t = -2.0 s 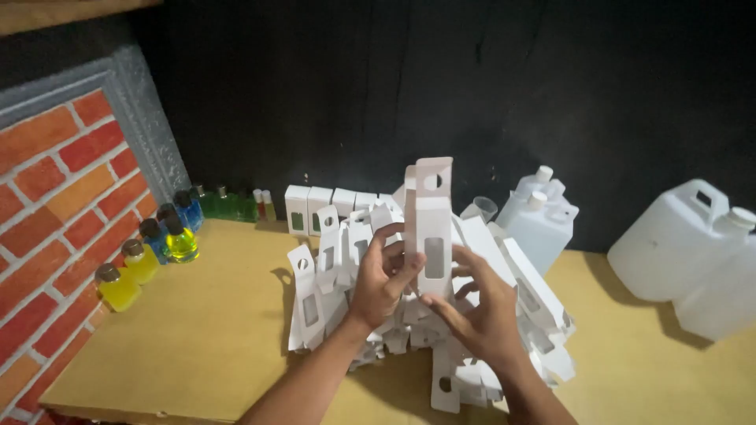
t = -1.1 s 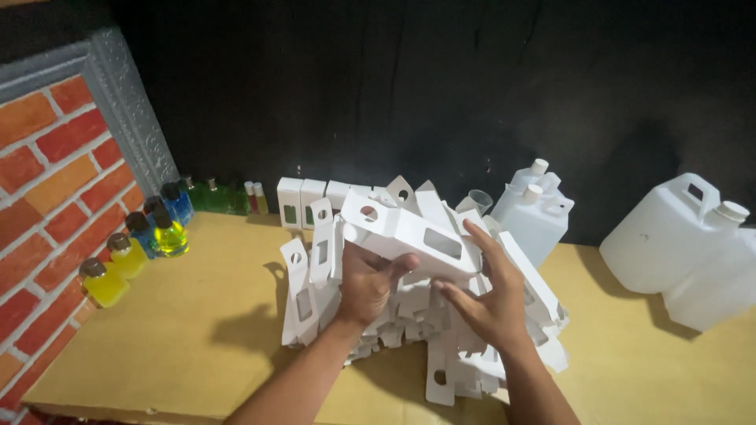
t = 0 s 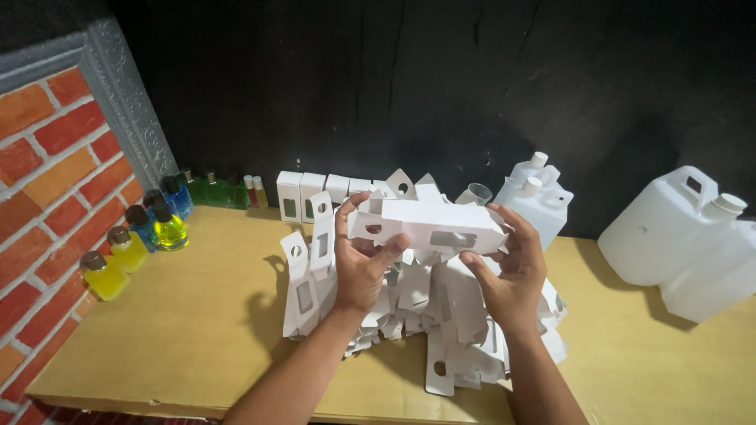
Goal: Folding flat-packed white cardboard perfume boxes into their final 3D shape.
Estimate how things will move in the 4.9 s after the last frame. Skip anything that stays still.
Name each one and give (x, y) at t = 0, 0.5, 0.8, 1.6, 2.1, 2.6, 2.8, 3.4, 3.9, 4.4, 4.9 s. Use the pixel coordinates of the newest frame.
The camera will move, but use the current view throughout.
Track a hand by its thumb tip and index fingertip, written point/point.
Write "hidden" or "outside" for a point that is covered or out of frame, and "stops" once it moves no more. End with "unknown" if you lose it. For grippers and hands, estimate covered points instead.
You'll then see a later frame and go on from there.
white cardboard perfume box with window: (435, 228) (431, 226) (432, 227) (441, 225) (448, 226) (446, 234) (451, 237) (466, 243) (459, 249) (458, 245) (444, 225)
left hand: (410, 245)/(363, 196) (401, 243)/(357, 198) (401, 239)/(356, 195) (414, 243)/(357, 195) (421, 246)/(379, 212) (414, 243)/(408, 224) (424, 252)/(409, 228) (444, 271)/(435, 227) (443, 290)/(429, 221) (437, 280)/(436, 229) (429, 264)/(424, 219)
right hand: (462, 250)/(506, 208) (464, 253)/(496, 249) (458, 259)/(482, 229) (471, 246)/(500, 222) (483, 237)/(500, 229) (478, 255)/(516, 223) (461, 262)/(523, 201) (470, 256)/(483, 226) (489, 266)/(489, 223) (463, 265)/(476, 228) (465, 263)/(475, 225)

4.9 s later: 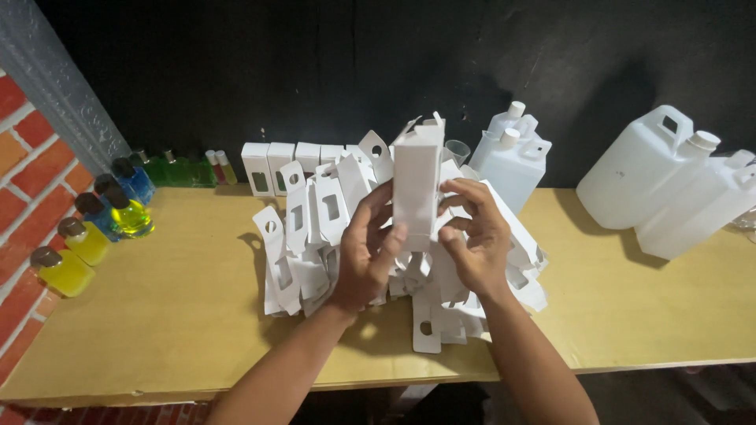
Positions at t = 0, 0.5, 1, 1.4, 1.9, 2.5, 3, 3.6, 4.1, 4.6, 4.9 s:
white cardboard perfume box with window: (417, 189) (425, 193) (434, 202) (441, 195) (427, 196) (407, 204) (407, 199) (401, 189) (402, 185) (403, 189) (414, 210)
left hand: (403, 232)/(396, 184) (394, 222)/(401, 176) (428, 250)/(396, 177) (425, 249)/(412, 181) (421, 242)/(396, 179) (403, 228)/(354, 163) (403, 232)/(353, 169) (393, 216)/(351, 166) (388, 215)/(346, 166) (397, 223)/(359, 171) (416, 233)/(387, 188)
right hand: (441, 227)/(450, 185) (444, 227)/(460, 176) (448, 229)/(460, 183) (434, 239)/(445, 180) (430, 228)/(440, 188) (442, 229)/(435, 183) (449, 210)/(461, 170) (461, 197)/(479, 191) (477, 189)/(491, 192) (489, 192)/(485, 183) (432, 222)/(465, 179)

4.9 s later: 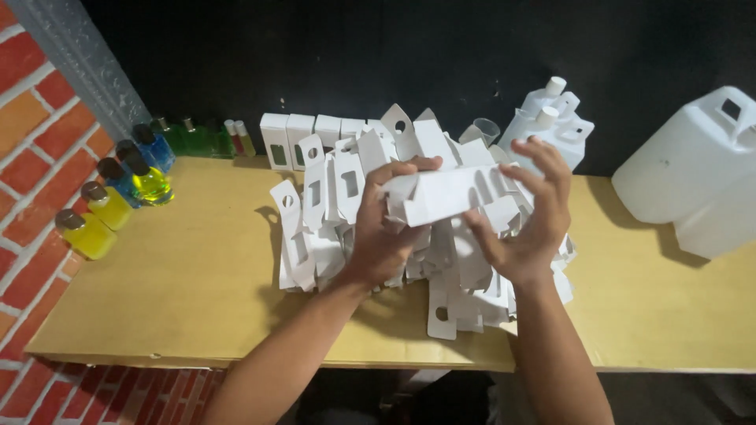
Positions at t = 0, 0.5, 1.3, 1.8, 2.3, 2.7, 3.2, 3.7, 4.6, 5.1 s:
white cardboard perfume box with window: (442, 194) (457, 198) (455, 205) (415, 183) (430, 161) (424, 172) (448, 178) (476, 207) (472, 212) (463, 217)
left hand: (443, 218)/(414, 168) (440, 221)/(457, 196) (443, 235)/(455, 211) (434, 227)/(438, 218) (434, 209)/(434, 195) (423, 217)/(384, 153) (428, 226)/(414, 166) (442, 224)/(445, 198) (448, 215)/(479, 232) (441, 223)/(457, 206)
right hand: (462, 208)/(502, 162) (468, 195)/(473, 174) (450, 217)/(471, 186) (450, 224)/(496, 185) (459, 205)/(494, 186) (423, 238)/(469, 204) (457, 221)/(473, 175) (476, 240)/(491, 166) (481, 236)/(529, 229) (468, 264)/(493, 247)

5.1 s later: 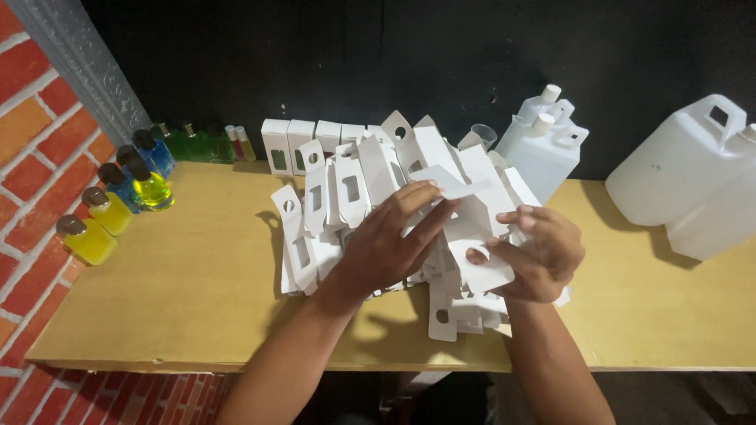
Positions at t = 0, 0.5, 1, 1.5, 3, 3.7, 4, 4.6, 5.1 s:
white cardboard perfume box with window: (463, 218) (463, 219) (464, 201) (465, 199) (467, 209) (467, 212) (455, 217) (451, 196) (430, 190)
left hand: (442, 224)/(458, 207) (440, 223)/(458, 206) (454, 231)/(473, 214) (452, 233)/(474, 219) (446, 236)/(460, 203) (444, 232)/(454, 202) (439, 249)/(431, 204) (470, 258)/(415, 183) (421, 213)/(348, 162)
right hand: (468, 264)/(492, 247) (475, 296)/(481, 229) (491, 224)/(514, 228) (484, 232)/(498, 224) (474, 245)/(472, 213) (457, 255)/(485, 216) (453, 247)/(502, 195) (452, 211)/(490, 183) (442, 212)/(476, 178)

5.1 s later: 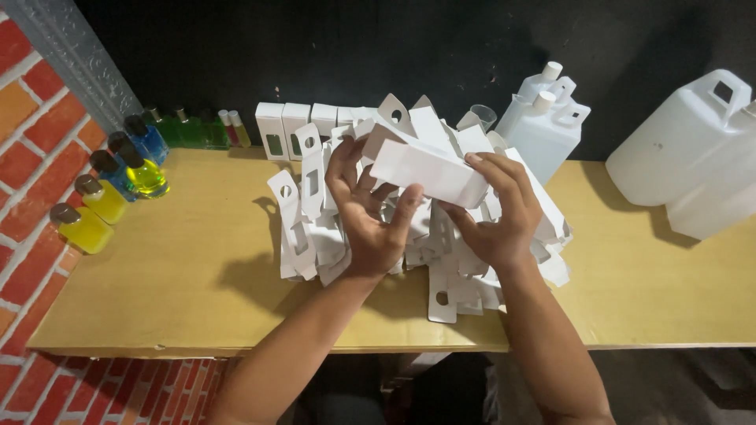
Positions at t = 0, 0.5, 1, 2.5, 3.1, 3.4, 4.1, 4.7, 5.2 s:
white cardboard perfume box with window: (428, 170) (429, 164) (436, 156) (452, 160) (461, 168) (476, 177) (475, 185) (477, 196) (466, 199)
left hand: (419, 193)/(343, 143) (415, 191)/(377, 135) (443, 196)/(397, 134) (422, 194)/(423, 149) (443, 204)/(444, 170) (464, 233)/(434, 193) (462, 252)/(446, 178) (467, 226)/(485, 248) (457, 235)/(457, 237)
right hand: (441, 193)/(475, 157) (461, 217)/(456, 164) (440, 206)/(462, 153) (454, 213)/(462, 171) (488, 200)/(488, 139) (497, 191)/(472, 153) (532, 160)/(495, 139) (511, 163)/(489, 153) (494, 163)/(467, 147)

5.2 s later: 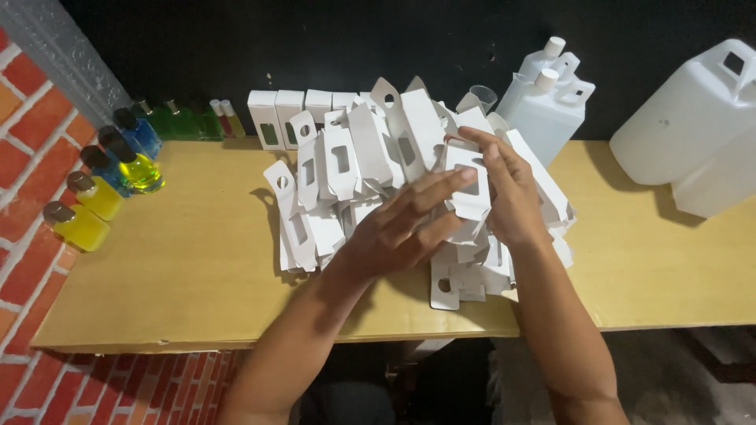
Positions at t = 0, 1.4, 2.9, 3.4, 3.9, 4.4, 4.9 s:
white cardboard perfume box with window: (467, 183) (454, 173) (462, 180) (436, 172) (415, 182) (414, 155) (412, 145)
left hand: (458, 221)/(458, 223) (441, 213)/(439, 215) (468, 220)/(445, 156) (450, 210)/(417, 157) (450, 202)/(398, 160) (395, 172)/(372, 110) (386, 156)/(369, 117)
right hand: (495, 144)/(467, 128) (524, 234)/(517, 140) (440, 190)/(474, 141) (462, 210)/(488, 175) (459, 190)/(475, 162) (440, 189)/(486, 140) (424, 208)/(483, 155)

